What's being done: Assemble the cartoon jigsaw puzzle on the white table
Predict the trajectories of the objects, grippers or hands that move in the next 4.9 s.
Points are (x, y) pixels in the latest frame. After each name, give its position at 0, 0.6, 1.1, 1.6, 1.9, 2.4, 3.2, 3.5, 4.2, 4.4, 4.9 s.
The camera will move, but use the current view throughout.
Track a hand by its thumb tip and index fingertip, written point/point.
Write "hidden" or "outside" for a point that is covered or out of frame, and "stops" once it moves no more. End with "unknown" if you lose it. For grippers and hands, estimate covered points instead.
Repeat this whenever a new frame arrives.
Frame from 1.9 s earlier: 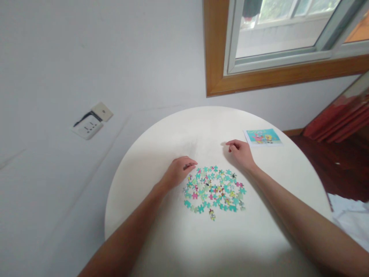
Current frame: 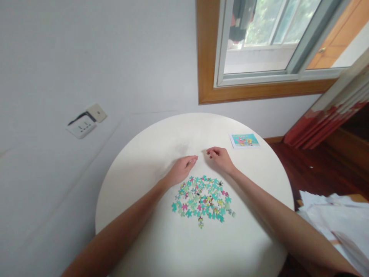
turquoise jigsaw piece: hidden hidden hidden hidden hidden hidden hidden hidden (182, 203) (184, 202) (189, 170)
left hand: (195, 160)/(199, 159) (187, 171)/(190, 168) (185, 183)/(188, 181) (185, 182)/(186, 184) (185, 175)/(186, 178) (187, 176)/(188, 178) (181, 205)/(183, 206) (178, 206)/(181, 207) (180, 206)/(180, 208) (178, 204)/(177, 207) (190, 167)/(189, 167)
right hand: (210, 152)/(205, 153) (208, 159)/(205, 161) (209, 159)/(206, 160) (209, 159)/(206, 160) (209, 159)/(206, 161) (209, 159)/(206, 161) (210, 158)/(206, 160) (210, 158)/(206, 160) (210, 158)/(206, 160) (210, 158)/(206, 160) (196, 184)/(193, 187)

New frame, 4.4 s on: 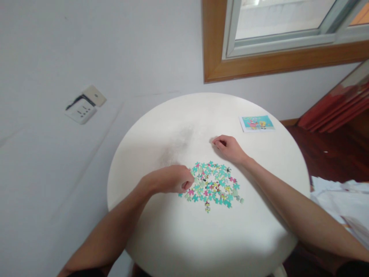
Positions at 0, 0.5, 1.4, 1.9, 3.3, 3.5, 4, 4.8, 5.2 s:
turquoise jigsaw piece: (190, 186) (194, 155) (194, 151) (194, 152) (202, 153) stops
turquoise jigsaw piece: hidden hidden hidden (190, 176) (208, 148) (208, 150) (206, 153) stops
left hand: (184, 188)/(183, 191) (195, 152)/(194, 152) (192, 154)/(194, 150) (193, 154)/(194, 150) (202, 156)/(202, 152) stops
right hand: (216, 143)/(212, 144) (202, 169)/(198, 172) (198, 186)/(196, 186) (198, 185)/(194, 186) (210, 146)/(211, 149) (210, 148)/(210, 150) (209, 151)/(208, 153) (214, 149)/(211, 151) (213, 152)/(210, 154)

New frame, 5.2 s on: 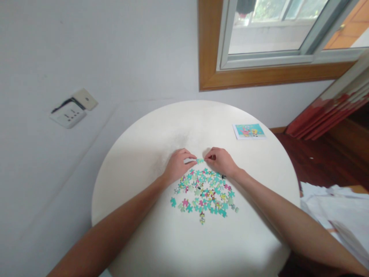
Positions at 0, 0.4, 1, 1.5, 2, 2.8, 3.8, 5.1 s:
turquoise jigsaw piece: hidden hidden hidden hidden (190, 188) (192, 172) (205, 161) (206, 161)
right hand: (208, 159)/(205, 161) (206, 159)/(203, 161) (206, 158)/(204, 160) (208, 154)/(206, 155) (197, 199)/(199, 204) (200, 176)/(196, 178) (208, 159)/(206, 161) (210, 161)/(208, 160)

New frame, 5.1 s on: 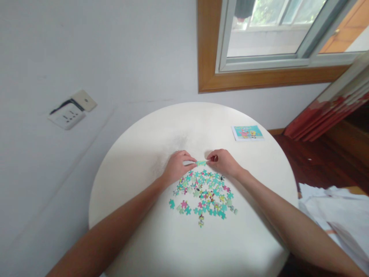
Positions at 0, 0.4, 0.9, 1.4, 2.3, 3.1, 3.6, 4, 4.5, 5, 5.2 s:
turquoise jigsaw piece: hidden hidden hidden hidden (184, 181) (207, 160) stops
left hand: (196, 165)/(196, 162) (196, 164)/(196, 162) (196, 164)/(196, 162) (195, 162)/(196, 161) (189, 164)/(196, 161) (195, 163)/(197, 161) stops
right hand: (209, 163)/(207, 162) (207, 163)/(206, 163) (208, 162)/(206, 162) (207, 159)/(205, 161) (188, 185)/(184, 182) (211, 158)/(209, 160) (209, 160)/(207, 162) (211, 155)/(210, 158) (213, 160)/(212, 161) (212, 161)/(210, 162) (211, 161)/(209, 163)

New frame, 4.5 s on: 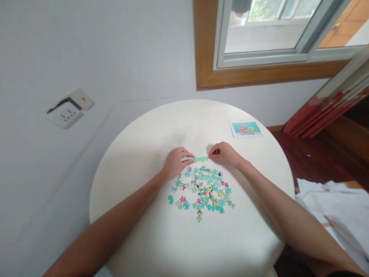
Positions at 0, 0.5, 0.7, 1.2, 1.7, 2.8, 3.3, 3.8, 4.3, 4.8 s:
turquoise jigsaw piece: (206, 158) (206, 158) (206, 157) (204, 158) (206, 157) (202, 170) hidden hidden hidden hidden
turquoise jigsaw piece: hidden hidden hidden hidden hidden hidden hidden hidden (211, 175) (210, 166)
right hand: (211, 157)/(210, 158) (210, 157)/(208, 159) (210, 157)/(207, 159) (206, 157)/(204, 160) (209, 159)/(206, 161) (210, 177)/(207, 179) (214, 164)/(211, 166) unknown

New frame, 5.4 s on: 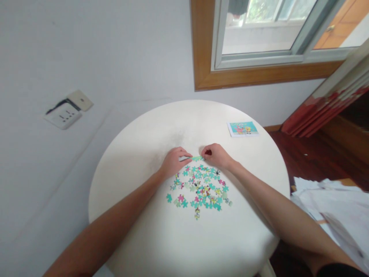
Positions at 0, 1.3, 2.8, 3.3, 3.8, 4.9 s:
turquoise jigsaw piece: hidden hidden (201, 170) (204, 157) stops
right hand: (206, 157)/(203, 159) (205, 155)/(203, 155) (208, 177)/(206, 176) (208, 158)/(207, 160) stops

